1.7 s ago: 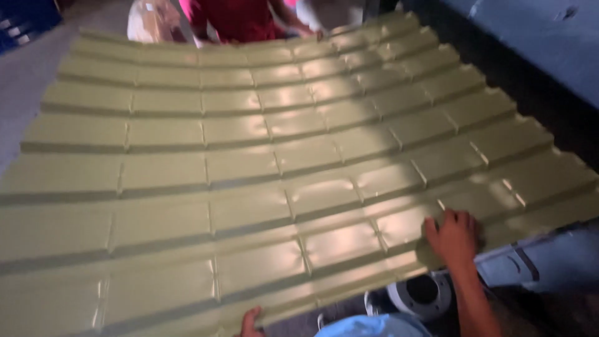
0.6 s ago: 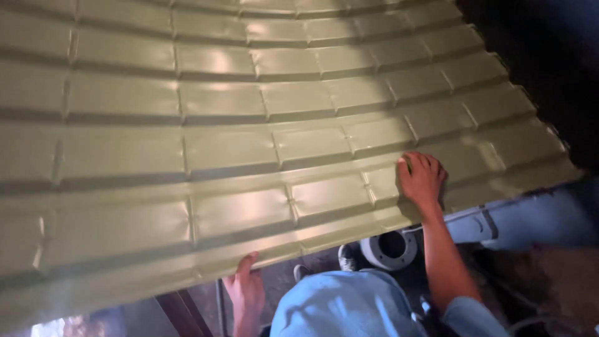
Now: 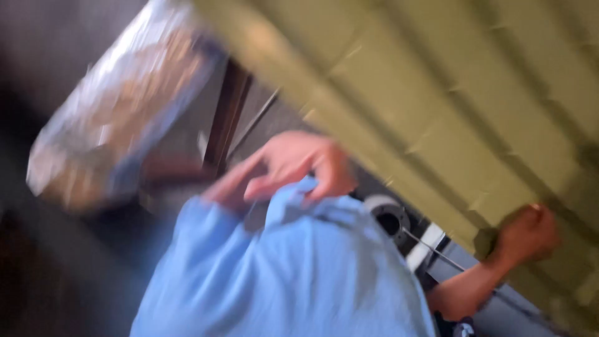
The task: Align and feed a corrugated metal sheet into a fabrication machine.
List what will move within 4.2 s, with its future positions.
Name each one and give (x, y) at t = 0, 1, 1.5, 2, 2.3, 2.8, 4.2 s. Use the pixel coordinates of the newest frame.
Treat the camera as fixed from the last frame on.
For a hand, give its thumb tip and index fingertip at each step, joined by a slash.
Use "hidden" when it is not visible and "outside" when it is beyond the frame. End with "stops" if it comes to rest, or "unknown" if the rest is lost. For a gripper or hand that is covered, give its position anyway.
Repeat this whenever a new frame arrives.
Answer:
olive-green corrugated metal sheet: (459, 94) (436, 111) (448, 105) (457, 123) (444, 122) (432, 61) (463, 56)
left hand: (271, 196)/(308, 197) (217, 175)/(272, 198) (257, 197)/(313, 225) (300, 157)/(298, 180) (309, 118)/(299, 87) (298, 151)/(314, 133) (296, 146)/(308, 133)
right hand: (526, 210)/(522, 209) (502, 199)/(507, 195) (507, 183)/(512, 180) (507, 187)/(512, 184) (497, 177)/(501, 176) (499, 200)/(510, 199) (494, 204)/(509, 198)

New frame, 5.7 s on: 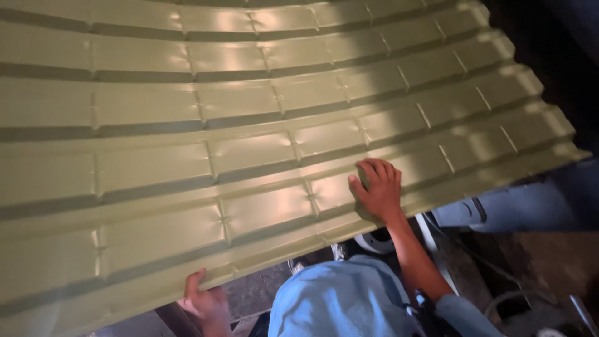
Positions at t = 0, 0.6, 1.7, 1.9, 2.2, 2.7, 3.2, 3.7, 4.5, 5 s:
olive-green corrugated metal sheet: (239, 117) (268, 126) (274, 125) (266, 125) (262, 127) (255, 125) (262, 125) (261, 131) (265, 128) (290, 132)
left hand: (202, 270)/(186, 272) (226, 272)/(206, 259) (231, 269)/(214, 269) (231, 271)/(212, 274) (227, 270)/(208, 274) (238, 275)/(216, 265) (240, 278)/(227, 272) (244, 282)/(233, 274) (239, 281)/(232, 271) (235, 284)/(226, 270)
right hand: (352, 178)/(358, 163) (360, 183)/(366, 170) (364, 181)/(369, 169) (364, 181)/(369, 168) (385, 188)/(390, 172) (453, 190)/(460, 188) (454, 196)/(457, 189) (450, 200)/(456, 194) (446, 195)/(453, 190) (444, 194)/(446, 188)

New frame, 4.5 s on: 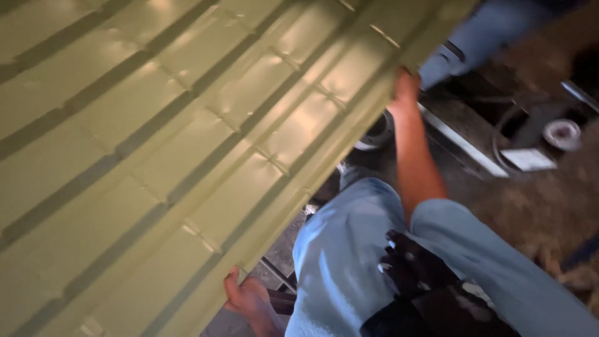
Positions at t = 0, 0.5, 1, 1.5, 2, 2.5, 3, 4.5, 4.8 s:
olive-green corrugated metal sheet: (159, 122) (181, 111) (170, 107) (158, 116) (158, 122) (163, 134) (177, 148) (169, 118) (163, 111)
left hand: (234, 271)/(225, 266) (226, 279)/(212, 272) (223, 281)/(211, 275) (226, 282)/(210, 278) (230, 271)/(216, 273) (278, 293)/(280, 269) (240, 292)/(210, 260) (367, 73)/(361, 38) (351, 87)/(346, 51)
right hand: (392, 69)/(396, 59) (388, 69)/(388, 62) (390, 76)/(393, 65) (390, 76)/(392, 68) (418, 44)/(417, 40) (415, 44)/(418, 39) (408, 59)/(410, 53) (401, 48)/(402, 50) (386, 63)/(386, 58)

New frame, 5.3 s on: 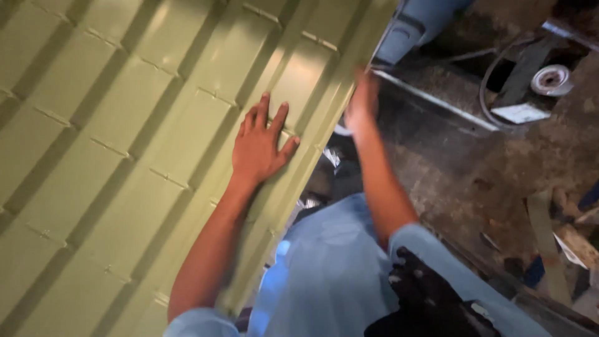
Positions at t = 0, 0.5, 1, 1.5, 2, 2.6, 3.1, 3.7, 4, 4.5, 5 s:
olive-green corrugated metal sheet: (140, 145) (110, 152) (106, 159) (133, 150) (140, 129) (146, 127) (162, 109) (144, 133) (126, 158) (126, 188) (140, 184)
left hand: (298, 143)/(286, 107) (314, 127)/(297, 88) (313, 127)/(298, 90) (313, 127)/(300, 91) (313, 124)/(299, 91) (311, 124)/(298, 91) (314, 127)/(299, 93) (310, 127)/(291, 89) (315, 111)/(299, 71) (315, 104)/(300, 69) (322, 107)/(309, 73)
right hand: (349, 62)/(352, 63) (360, 54)/(383, 50) (357, 57)/(376, 48) (364, 63)/(380, 55) (354, 64)/(367, 48) (352, 62)/(362, 51) (352, 64)/(368, 52) (341, 64)/(359, 57) (350, 47)/(363, 45) (362, 46)/(369, 35) (365, 51)/(370, 39)

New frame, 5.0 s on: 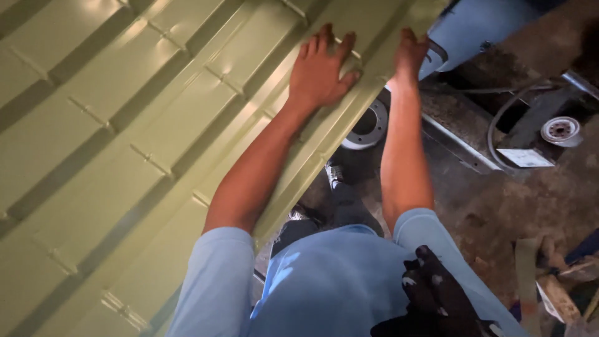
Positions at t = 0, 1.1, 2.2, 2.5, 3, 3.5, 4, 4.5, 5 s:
olive-green corrugated metal sheet: (145, 122) (164, 98) (156, 81) (160, 82) (146, 82) (144, 90) (148, 88) (170, 81) (165, 81)
left hand: (358, 76)/(353, 36) (331, 112)/(324, 75) (343, 106)/(328, 64) (341, 107)/(327, 64) (340, 104)/(326, 65) (340, 103)/(327, 64) (341, 102)/(328, 62) (346, 96)/(331, 55) (350, 95)/(331, 59)
right hand: (405, 33)/(412, 22) (371, 67)/(379, 65) (397, 34)/(423, 34) (394, 42)/(418, 36) (396, 40)/(421, 40) (399, 43)/(423, 42) (396, 48)/(417, 47) (397, 45)/(419, 39) (397, 42)/(419, 41)

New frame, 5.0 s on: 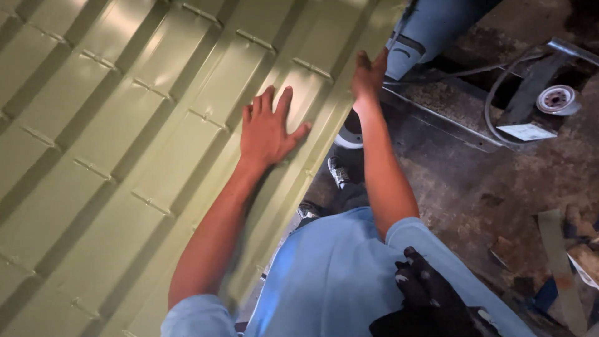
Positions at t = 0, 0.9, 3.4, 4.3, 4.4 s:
olive-green corrugated metal sheet: (145, 140) (133, 172) (114, 201) (103, 201) (107, 206)
left hand: (311, 122)/(289, 91) (325, 94)/(308, 59) outside outside/(166, 336) outside
right hand: (362, 52)/(385, 45) (364, 48)/(365, 39) (345, 70)/(349, 61) (350, 73)/(356, 61) (351, 77)/(357, 66)

